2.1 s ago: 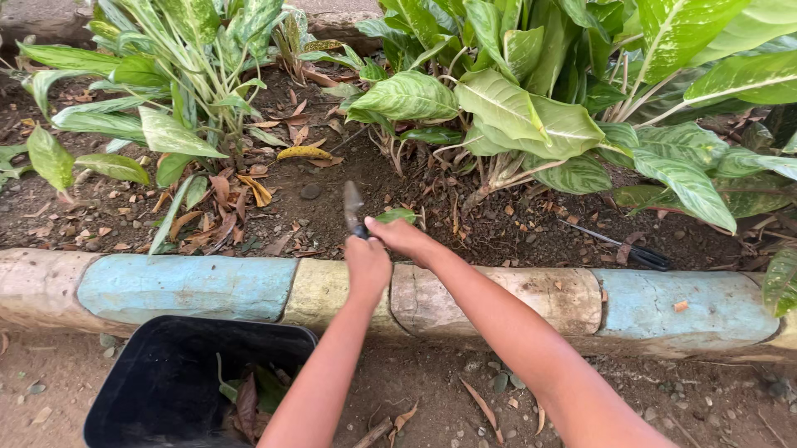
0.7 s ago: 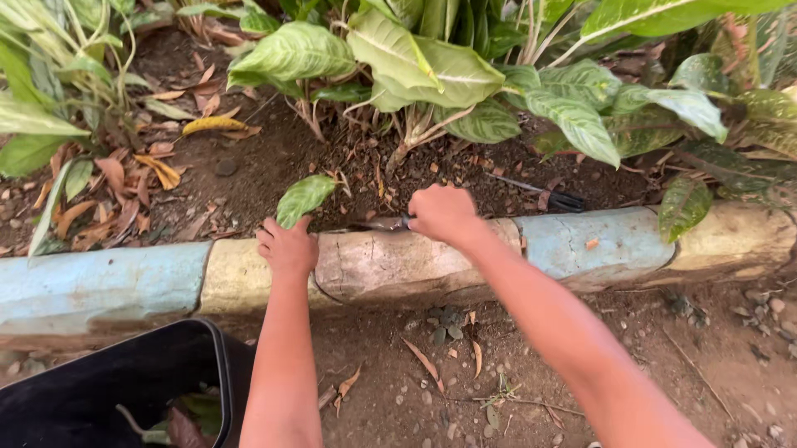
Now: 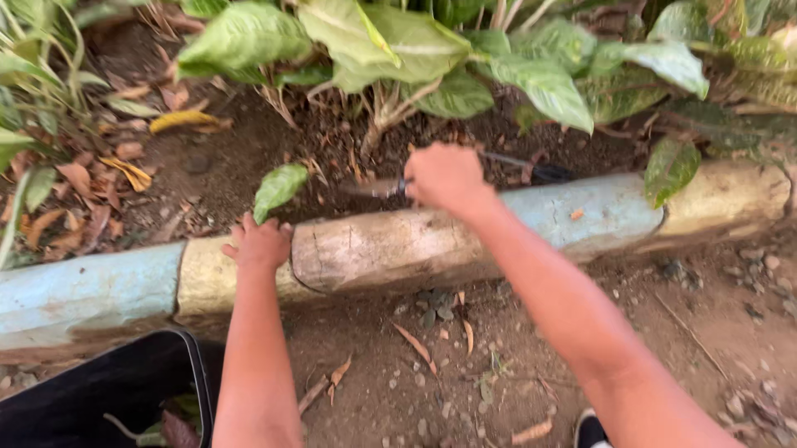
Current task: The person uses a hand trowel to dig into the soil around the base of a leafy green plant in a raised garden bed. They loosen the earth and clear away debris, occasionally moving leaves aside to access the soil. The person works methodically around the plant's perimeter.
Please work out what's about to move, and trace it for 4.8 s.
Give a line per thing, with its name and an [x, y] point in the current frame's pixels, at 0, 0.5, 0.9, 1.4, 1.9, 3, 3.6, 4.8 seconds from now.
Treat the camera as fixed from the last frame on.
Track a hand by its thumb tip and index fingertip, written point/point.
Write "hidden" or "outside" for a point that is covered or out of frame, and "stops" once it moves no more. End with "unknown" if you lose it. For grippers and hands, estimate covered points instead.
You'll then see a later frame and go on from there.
hand trowel with black handle: [386, 188] [408, 176] [386, 188] [375, 187] [364, 198] [306, 213] [285, 214] [322, 163]
left hand: [286, 224]/[276, 216] [278, 222]/[249, 210] [282, 182]/[262, 161] [276, 197]/[264, 161] [252, 218]/[245, 183] [235, 211]/[208, 183] [233, 236]/[206, 208] [299, 228]/[298, 228]
right hand: [414, 191]/[420, 186] [435, 182]/[440, 176] [418, 183]/[427, 188] [406, 189]/[412, 183] [389, 201]/[397, 200] [335, 207]/[348, 211] [324, 200]/[326, 208] [350, 171]/[359, 175]

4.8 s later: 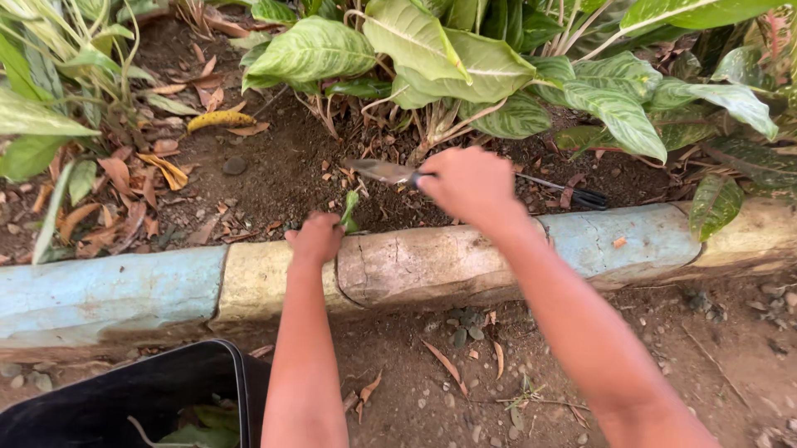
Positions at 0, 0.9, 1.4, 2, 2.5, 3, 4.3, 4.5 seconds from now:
hand trowel with black handle: [394, 173] [350, 217] [333, 201] [331, 194] [336, 205] [342, 203] [336, 208] [332, 208]
left hand: [344, 235]/[342, 235] [327, 244]/[319, 227] [319, 239]/[287, 214] [319, 244]/[282, 216] [325, 243]/[288, 216] [325, 247]/[290, 218] [326, 247]/[277, 221] [323, 245]/[275, 220]
right hand: [422, 182]/[428, 187] [381, 219]/[384, 221] [353, 219]/[357, 212] [359, 205]/[362, 206] [348, 228]/[349, 227] [366, 219]/[369, 224] [375, 218]/[378, 218] [358, 228]/[362, 228]

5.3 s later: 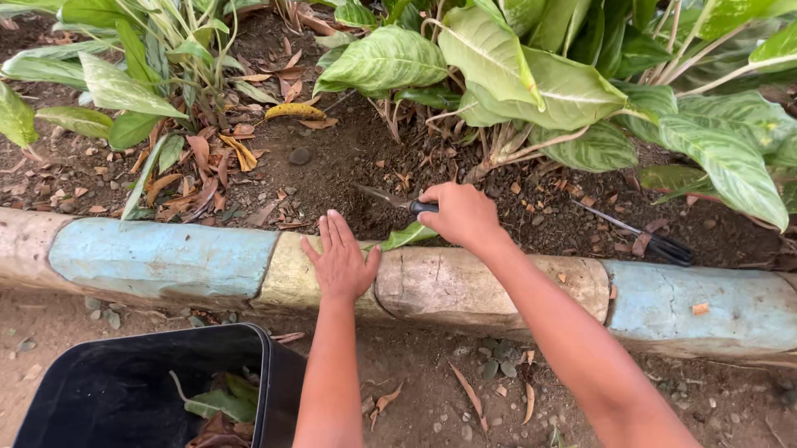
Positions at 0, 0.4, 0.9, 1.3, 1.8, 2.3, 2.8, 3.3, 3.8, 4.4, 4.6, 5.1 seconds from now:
hand trowel with black handle: [398, 200] [386, 223] [387, 228] [406, 215] [406, 229] [396, 236] [390, 222] [387, 226] [393, 212] [379, 215] stops
left hand: [376, 251]/[332, 216] [373, 248]/[329, 213] [374, 249]/[330, 215] [377, 248]/[330, 213] [376, 253]/[327, 216] [371, 250]/[324, 213] [380, 251]/[333, 214] [352, 239]/[315, 210] [344, 237]/[309, 204] [346, 240]/[309, 206] [352, 239]/[315, 203] [350, 238]/[315, 202]
right hand: [422, 219]/[421, 211] [411, 240]/[417, 234] [414, 242]/[418, 246] [438, 222]/[440, 225] [426, 234]/[431, 241] [423, 244]/[430, 251] [412, 235]/[413, 242] [418, 235]/[420, 237] [423, 227]/[419, 223] [402, 228]/[398, 224] [402, 232]/[400, 230] [406, 243]/[408, 239]

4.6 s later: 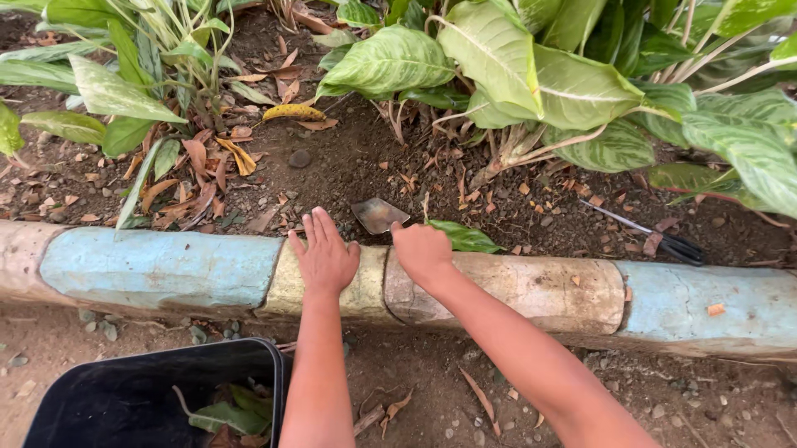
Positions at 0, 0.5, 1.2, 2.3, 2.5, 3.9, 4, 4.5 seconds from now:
hand trowel with black handle: [381, 218] [387, 221] [378, 222] [371, 201] [411, 189] [417, 183] [405, 198] [393, 197]
left hand: [356, 244]/[317, 209] [355, 243]/[317, 207] [350, 199]/[327, 175] [344, 200]/[332, 182] [356, 203]/[345, 186] [364, 175]/[359, 174] [360, 177]/[357, 179] [345, 180]/[340, 179]
right hand: [409, 234]/[406, 233] [415, 246]/[415, 241] [397, 241]/[406, 246] [397, 223]/[403, 213] [428, 222]/[438, 209] [454, 208]/[456, 197] [439, 222]/[447, 234] [421, 225]/[425, 219]

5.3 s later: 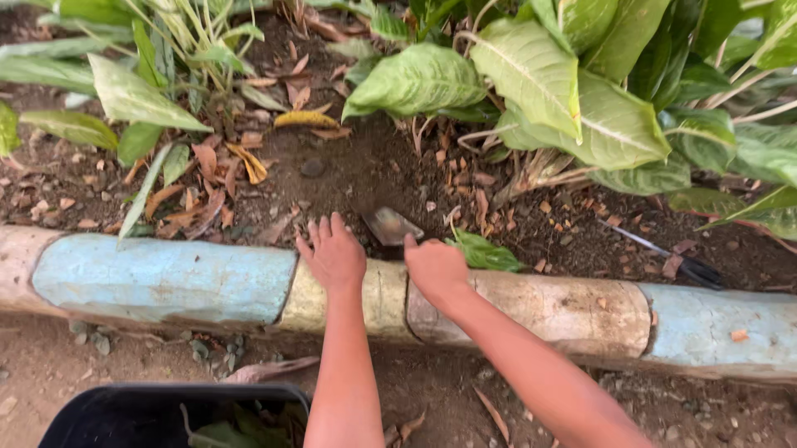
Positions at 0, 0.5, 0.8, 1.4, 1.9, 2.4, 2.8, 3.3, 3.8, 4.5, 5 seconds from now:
hand trowel with black handle: [394, 229] [393, 231] [384, 217] [383, 216] [406, 206] [430, 187] [395, 237] [462, 188] [517, 231] [501, 252] [501, 266]
small green leaf cutting with stem: [483, 254] [483, 254] [483, 254] [483, 254] [483, 254] [483, 254] [483, 254] [483, 254] [489, 286] [458, 225] [480, 195]
left hand: [344, 229]/[331, 214] [341, 241]/[324, 223] [335, 232]/[320, 214] [345, 243]/[324, 212] [343, 244]/[322, 211] [345, 242]/[326, 212] [338, 239]/[326, 213] [407, 219]/[399, 217] [419, 242]/[402, 219] [383, 212]/[375, 197] [416, 173]/[413, 155]
right hand: [420, 251]/[413, 233] [418, 252]/[409, 232] [405, 234]/[403, 227] [403, 239]/[399, 225] [411, 247]/[403, 228] [443, 215]/[436, 198] [422, 251]/[407, 238] [496, 211]/[500, 208] [567, 242]/[564, 231] [542, 254]/[551, 248] [549, 265]/[549, 252]

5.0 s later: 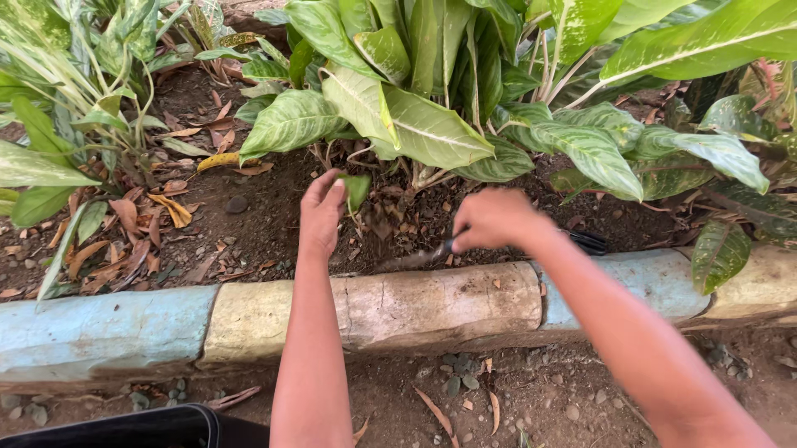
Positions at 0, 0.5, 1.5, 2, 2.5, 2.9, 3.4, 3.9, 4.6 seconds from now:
hand trowel with black handle: [421, 258] [422, 242] [416, 242] [433, 255] [412, 257] [382, 254] [356, 269] [336, 268] [309, 259]
small green leaf cutting with stem: [355, 193] [365, 179] [363, 189] stops
left hand: [341, 185]/[339, 169] [355, 202]/[346, 181] [307, 217]/[312, 222] [316, 215]/[327, 222] [310, 215]/[324, 219] [269, 228]/[283, 227] [289, 242]/[261, 241] [268, 243]/[253, 242] [271, 241]/[256, 235]
right hand: [460, 251]/[463, 241] [455, 239]/[460, 230] [456, 239]/[464, 233] [460, 249]/[483, 241] [441, 256]/[460, 250] [419, 248]/[417, 236] [382, 270]/[384, 265] [369, 265]/[372, 265] [337, 266]/[341, 268]

